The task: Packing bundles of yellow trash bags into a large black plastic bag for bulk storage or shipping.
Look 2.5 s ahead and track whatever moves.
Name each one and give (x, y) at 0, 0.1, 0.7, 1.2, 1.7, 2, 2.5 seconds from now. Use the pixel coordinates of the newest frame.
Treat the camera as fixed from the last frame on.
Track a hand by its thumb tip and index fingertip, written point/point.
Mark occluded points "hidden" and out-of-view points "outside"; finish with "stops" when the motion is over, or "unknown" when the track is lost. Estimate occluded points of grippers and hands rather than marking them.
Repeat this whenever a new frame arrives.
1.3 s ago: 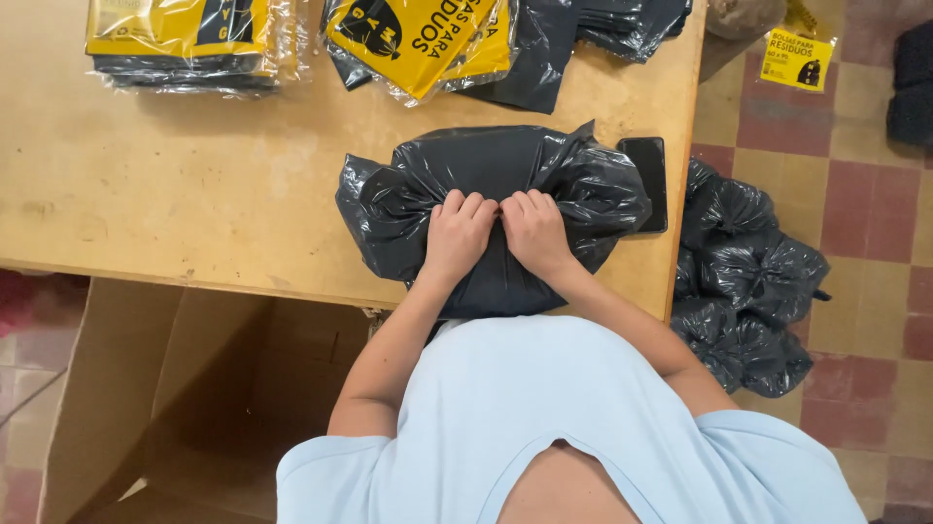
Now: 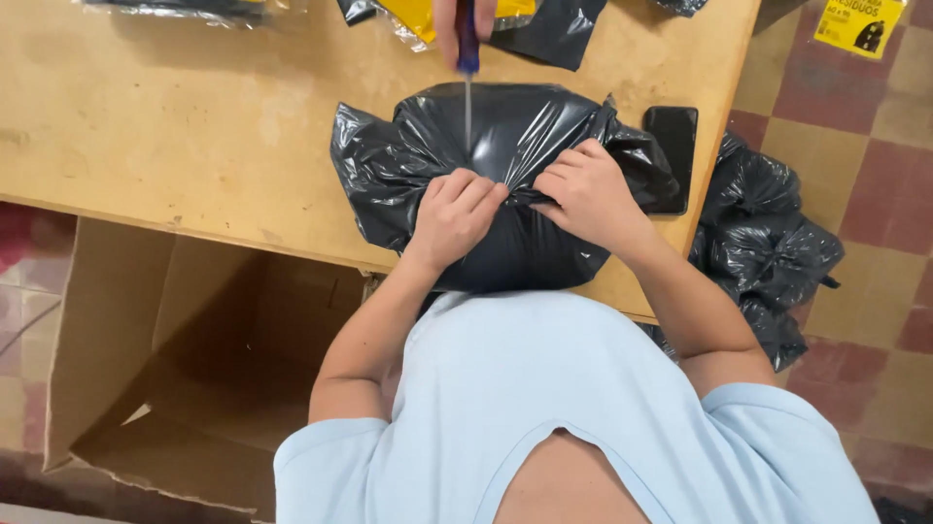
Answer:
large filled black plastic bag: (506, 185) (506, 183) (505, 190) (505, 189) (502, 186) (494, 190) (486, 197)
right hand: (531, 207)/(541, 188) (531, 202)/(545, 192) (536, 200)/(554, 200) (522, 202)/(526, 180) (530, 195)/(536, 194) (524, 214)/(534, 213) (501, 235)/(507, 208)

